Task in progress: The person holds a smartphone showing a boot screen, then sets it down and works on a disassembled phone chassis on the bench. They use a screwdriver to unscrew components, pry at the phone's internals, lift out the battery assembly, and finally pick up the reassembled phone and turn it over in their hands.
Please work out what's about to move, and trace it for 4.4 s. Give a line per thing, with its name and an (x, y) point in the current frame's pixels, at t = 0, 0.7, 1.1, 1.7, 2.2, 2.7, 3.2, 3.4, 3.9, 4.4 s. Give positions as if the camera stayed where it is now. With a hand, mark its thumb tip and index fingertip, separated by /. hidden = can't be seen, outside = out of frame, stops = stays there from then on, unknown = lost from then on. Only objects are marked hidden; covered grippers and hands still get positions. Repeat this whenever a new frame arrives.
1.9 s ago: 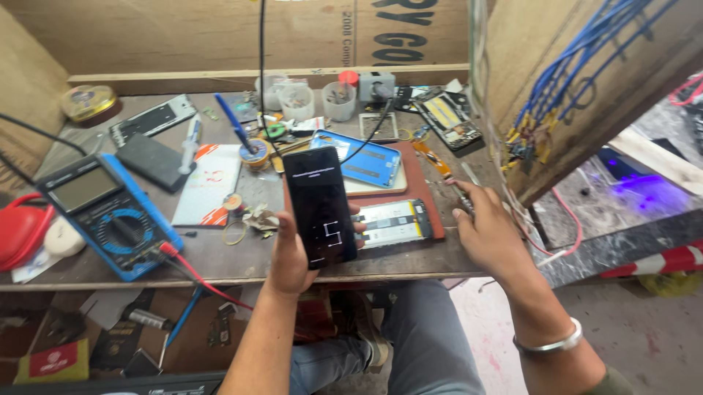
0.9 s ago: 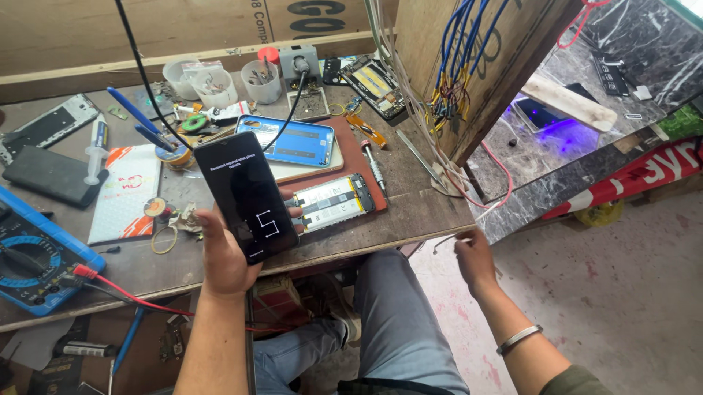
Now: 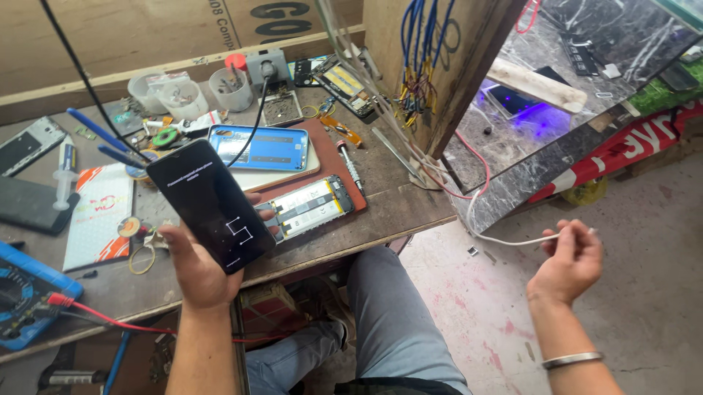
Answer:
black smartphone: (210, 206) (275, 220) (287, 226) (253, 222) (277, 202) (323, 185) (318, 189) (318, 192) stops
white charging cable: (500, 241) (429, 214) (428, 224) (428, 222) (421, 222) (385, 267) stops
left hand: (157, 232)/(229, 182) (218, 221)/(276, 188) (221, 221)/(287, 194) (216, 251)/(269, 192) (223, 233)/(303, 182) (262, 193)/(343, 170) (260, 193)/(338, 176) (262, 193)/(339, 179) (257, 193)/(333, 185) (254, 194)/(336, 190)
right hand: (567, 224)/(572, 221) (361, 272)/(365, 252) (345, 279)/(346, 254) (342, 275)/(343, 254) (349, 265)/(355, 248) (397, 158)/(366, 168) (365, 174)/(343, 175) (364, 176)/(339, 178) (356, 188)/(336, 180) (355, 189)/(336, 182)

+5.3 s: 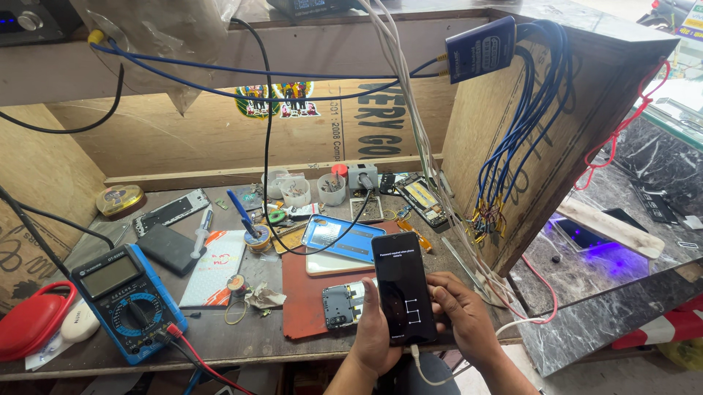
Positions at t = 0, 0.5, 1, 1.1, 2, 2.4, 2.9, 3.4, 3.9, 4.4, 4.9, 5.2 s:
right hand: (438, 289)/(420, 281) (438, 289)/(420, 281) (438, 288)/(420, 282) (438, 287)/(420, 281) (437, 287)/(421, 277) (438, 292)/(431, 270) (443, 292)/(429, 273) (447, 292)/(431, 275) (404, 333)/(430, 260) (402, 335)/(427, 260) (420, 301)/(431, 265) (405, 318)/(439, 258)

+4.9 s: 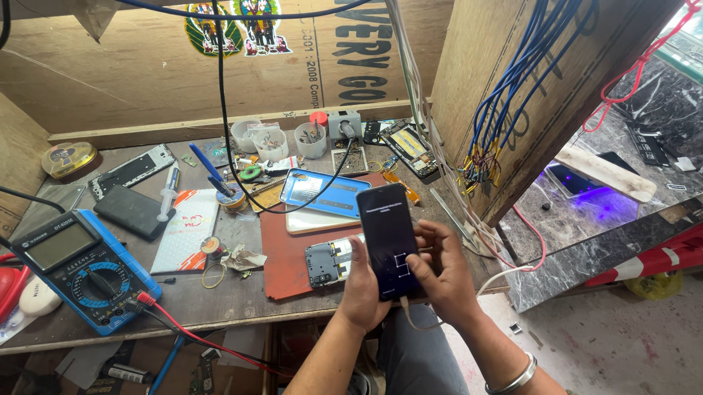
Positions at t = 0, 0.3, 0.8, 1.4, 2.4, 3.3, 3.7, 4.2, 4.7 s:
left hand: (347, 236)/(412, 232) (359, 239)/(418, 235) (349, 235)/(413, 232) (355, 231)/(408, 229) (355, 234)/(408, 231) (357, 235)/(411, 232) (359, 234)/(410, 230) stops
right hand: (408, 259)/(420, 220) (392, 277)/(428, 212) (415, 257)/(423, 218) (423, 255)/(415, 225) (426, 257)/(417, 228) (430, 253)/(421, 227) (421, 256)/(415, 221) (440, 252)/(418, 222) (452, 249)/(422, 216)

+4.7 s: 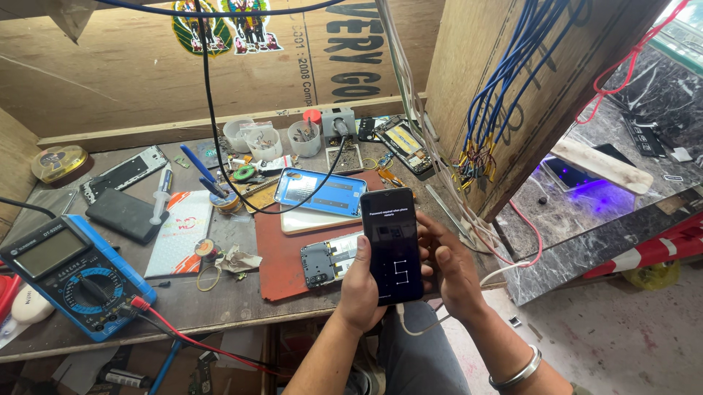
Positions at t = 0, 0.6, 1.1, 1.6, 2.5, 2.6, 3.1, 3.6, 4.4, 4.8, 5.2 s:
black smartphone: (392, 246) (391, 246) (391, 244) (392, 245) (397, 253) (401, 253) (455, 260) (467, 243) (442, 243) stops
silver precision screwdriver: hidden hidden hidden hidden hidden hidden (402, 222) (402, 222) (402, 222) (398, 217) (392, 210)
left hand: (358, 236)/(412, 232) (355, 233)/(412, 233) (358, 234)/(413, 232) (356, 233)/(412, 232) (353, 239)/(404, 230) (358, 240)/(402, 230) (425, 270)/(402, 224) (430, 283)/(430, 247) (330, 296)/(303, 231) (332, 299)/(310, 237) (330, 295)/(306, 247)
right hand: (447, 248)/(417, 214) (459, 249)/(421, 214) (444, 247)/(416, 215) (449, 244)/(418, 215) (423, 264)/(424, 234) (427, 280)/(426, 257) (478, 276)/(467, 256) (485, 255)/(496, 244) (424, 240)/(428, 222) (393, 228)/(403, 207) (396, 220)/(405, 191)

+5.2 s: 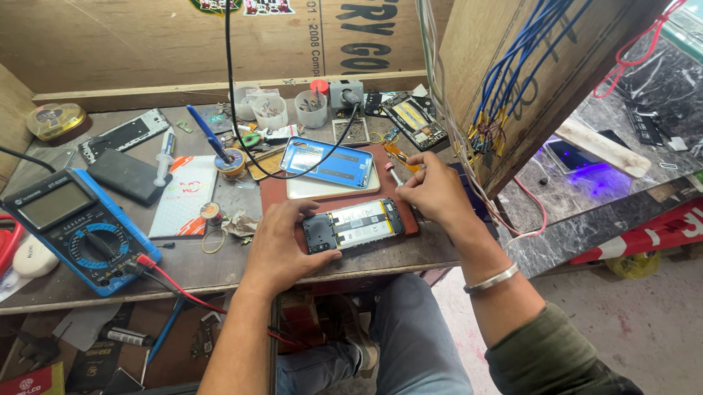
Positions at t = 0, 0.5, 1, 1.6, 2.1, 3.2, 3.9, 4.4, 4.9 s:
silver precision screwdriver: (398, 180) (421, 167) (425, 175) (427, 176) (425, 174) (352, 204) (335, 209) (340, 202) (341, 208)
right hand: (401, 190)/(411, 162) (415, 172)/(421, 156) (419, 181)/(453, 145) (425, 180)/(452, 147) (421, 180)/(451, 149) (346, 221)/(357, 187) (338, 214)/(341, 196) stops

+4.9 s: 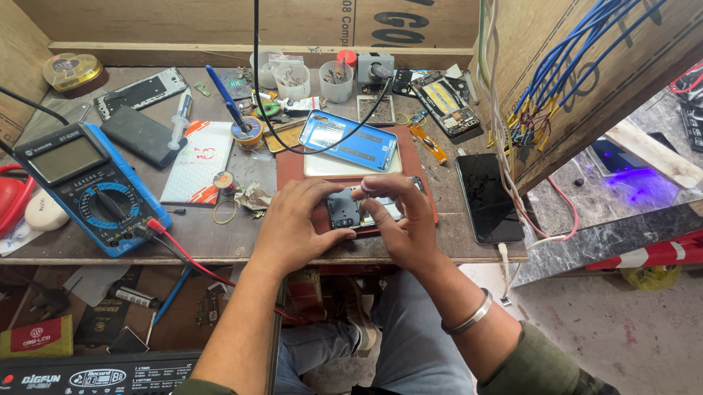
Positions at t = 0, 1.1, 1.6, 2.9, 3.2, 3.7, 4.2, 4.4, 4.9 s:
silver precision screwdriver: (364, 194) (391, 166) (409, 132) (362, 181) (360, 183) (365, 170) (362, 164) (365, 158) (350, 181)
left hand: (352, 236)/(339, 188) (351, 237)/(337, 191) (350, 237)/(336, 191) (346, 237)/(330, 177) stops
right hand: (362, 202)/(369, 179) (386, 184)/(419, 132) (398, 129)/(400, 131) (353, 198)/(366, 150) (356, 200)/(360, 154) (357, 187)/(370, 141) (358, 181)/(367, 133) (359, 171)/(378, 125) (345, 197)/(357, 148)

